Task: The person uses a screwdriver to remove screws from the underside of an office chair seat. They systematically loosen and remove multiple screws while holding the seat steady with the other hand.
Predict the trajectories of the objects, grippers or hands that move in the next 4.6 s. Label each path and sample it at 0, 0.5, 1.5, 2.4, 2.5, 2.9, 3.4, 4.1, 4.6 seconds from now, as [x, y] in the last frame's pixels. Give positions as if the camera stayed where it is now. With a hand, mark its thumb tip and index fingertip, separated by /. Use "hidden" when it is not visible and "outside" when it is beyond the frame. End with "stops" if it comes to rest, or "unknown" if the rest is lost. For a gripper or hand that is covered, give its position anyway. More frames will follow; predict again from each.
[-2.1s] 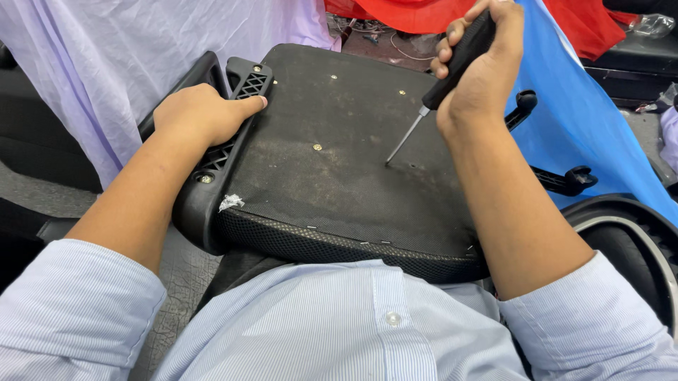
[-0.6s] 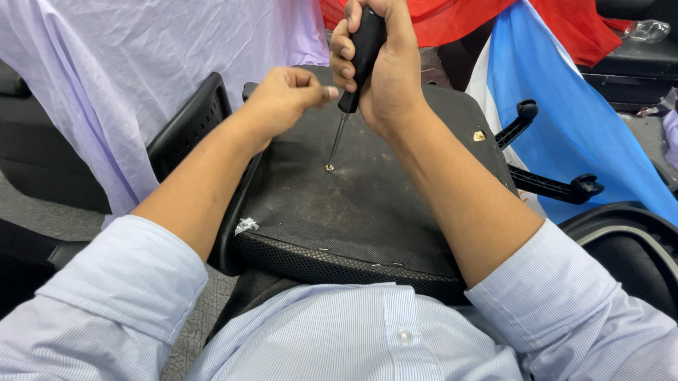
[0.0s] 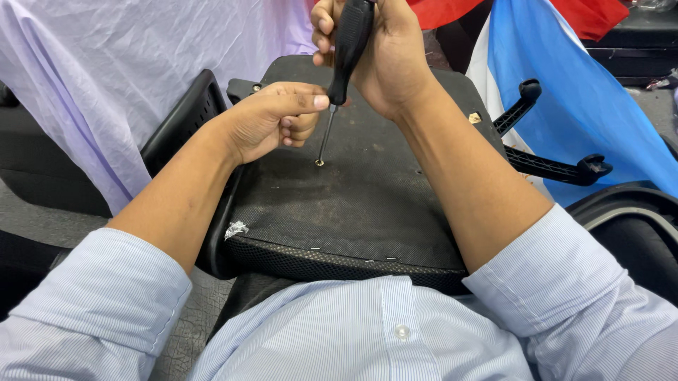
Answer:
left hand: [324, 96]/[331, 115] [345, 96]/[348, 101] [342, 94]/[350, 105] [336, 90]/[345, 90] [335, 100]/[342, 93] [340, 97]/[339, 100] [336, 102]/[330, 98] [351, 111]/[332, 101] [347, 95]/[343, 102]
right hand: outside/[350, 29] outside/[342, 20] outside/[341, 10] outside/[341, 10] [383, 1]/[334, 14] [385, 6]/[333, 33] [361, 18]/[313, 42] [361, 10]/[356, 34] outside/[313, 17]

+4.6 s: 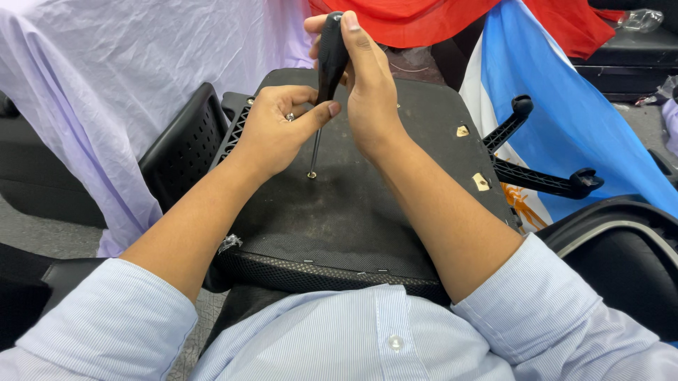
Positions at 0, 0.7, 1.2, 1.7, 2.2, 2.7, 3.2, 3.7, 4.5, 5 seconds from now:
silver screw: [289, 116] [298, 119] [299, 113] [301, 118] [298, 114] [300, 113] [297, 114] [299, 112] [307, 117] [305, 113]
left hand: [341, 106]/[337, 113] [343, 100]/[328, 118] [346, 111]/[320, 119] [339, 100]/[326, 114] [345, 109]/[317, 121] [340, 104]/[315, 120] [343, 105]/[320, 115] [340, 102]/[320, 116] [348, 110]/[330, 116] [345, 105]/[321, 116]
right hand: [355, 13]/[309, 32] [366, 10]/[320, 28] [327, 18]/[342, 30] [366, 13]/[332, 35] [329, 19]/[332, 22] [365, 21]/[332, 35] [326, 26]/[325, 34] [339, 20]/[336, 23] [320, 30]/[325, 33] [350, 17]/[328, 38]

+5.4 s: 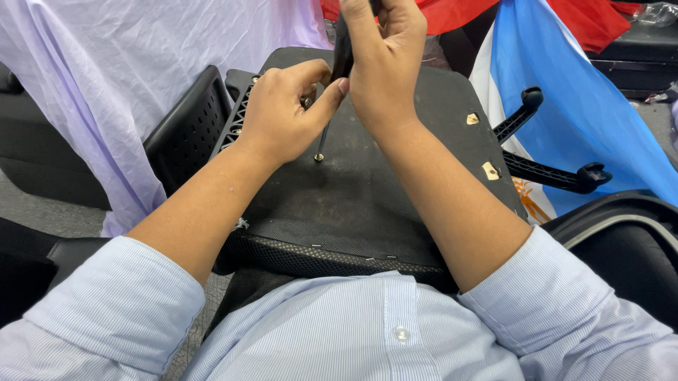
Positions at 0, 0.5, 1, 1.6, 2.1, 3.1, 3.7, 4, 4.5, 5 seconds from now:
black-handled screwdriver: [341, 66] [344, 69] [332, 72] [338, 71] [334, 73] [332, 82] [335, 77] [328, 75] [324, 71] [330, 73]
silver screw: [304, 102] [309, 104] [307, 100] [303, 101] [300, 102] hidden [292, 130] [296, 129] stops
left hand: [346, 87]/[329, 95] [350, 96]/[338, 91] [346, 97]/[324, 100] [336, 99]/[320, 111] [338, 98]/[322, 100] [319, 96]/[320, 120] [307, 160]/[297, 158] [310, 159]/[298, 154] [312, 159]/[303, 153] [312, 156]/[308, 155]
right hand: outside outside/[349, 17] outside outside/[340, 17] outside/[333, 2] outside/[331, 20] outside/[343, 18] outside/[324, 11] outside/[317, 10] outside/[332, 4]

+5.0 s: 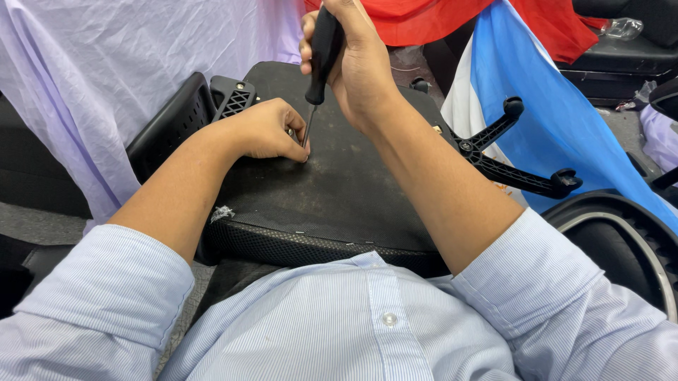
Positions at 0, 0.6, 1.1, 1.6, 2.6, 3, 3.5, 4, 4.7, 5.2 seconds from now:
silver screw: [290, 131] [285, 117] hidden hidden hidden hidden hidden hidden hidden hidden
left hand: [303, 158]/[299, 157] [296, 134]/[294, 133] [297, 122]/[296, 134] [297, 122]/[294, 134] [288, 130]/[280, 144] [288, 129]/[284, 142] [299, 121]/[294, 134] [300, 120]/[295, 132] [313, 103]/[319, 121] [311, 90]/[296, 96]
right hand: outside/[322, 12] outside/[321, 24] outside/[310, 8] outside outside/[308, 25] outside/[313, 18] outside/[310, 12] outside/[312, 33] outside/[314, 22] outside/[315, 22]

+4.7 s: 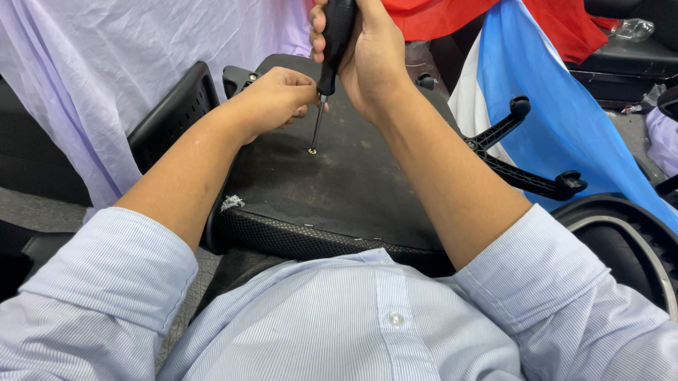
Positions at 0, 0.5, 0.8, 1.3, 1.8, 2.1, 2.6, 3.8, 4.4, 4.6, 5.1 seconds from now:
black-handled screwdriver: [329, 69] [325, 69] [325, 69] [326, 70] [318, 71] [323, 69] [323, 70] [318, 69] [324, 68] [321, 69] [315, 70]
left hand: [320, 93]/[325, 112] [319, 79]/[304, 85] [321, 88]/[320, 90] [330, 99]/[307, 94] [333, 107]/[302, 86] [327, 92]/[312, 89] [333, 102]/[310, 88] [333, 94]/[319, 89] [334, 94]/[312, 94] stops
right hand: outside/[324, 8] outside/[325, 8] outside/[316, 8] outside/[321, 3] outside/[302, 9] outside/[313, 9] outside outside/[314, 8] outside outside outside

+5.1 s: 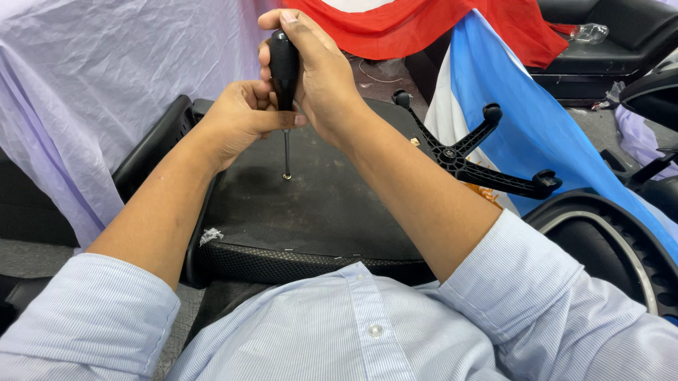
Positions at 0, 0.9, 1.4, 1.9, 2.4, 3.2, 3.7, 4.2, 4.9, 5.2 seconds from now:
black-handled screwdriver: [285, 97] [292, 94] [287, 96] [298, 95] [289, 95] [289, 91] [294, 93] [289, 93] [295, 93] [301, 88]
left hand: [303, 122]/[283, 115] [305, 117]/[288, 120] [307, 122]/[283, 107] [304, 118]/[292, 116] [300, 120]/[293, 109] [304, 115]/[277, 104] [308, 119]/[291, 115] [311, 117]/[292, 104] [313, 114]/[298, 104] [299, 97]/[308, 103]
right hand: [290, 13]/[265, 27] [304, 10]/[279, 28] [287, 14]/[273, 37] [306, 4]/[294, 34] [294, 12]/[275, 25] [292, 9]/[283, 27] [307, 11]/[284, 45] [296, 14]/[280, 29] [300, 11]/[286, 35] [310, 15]/[297, 27]

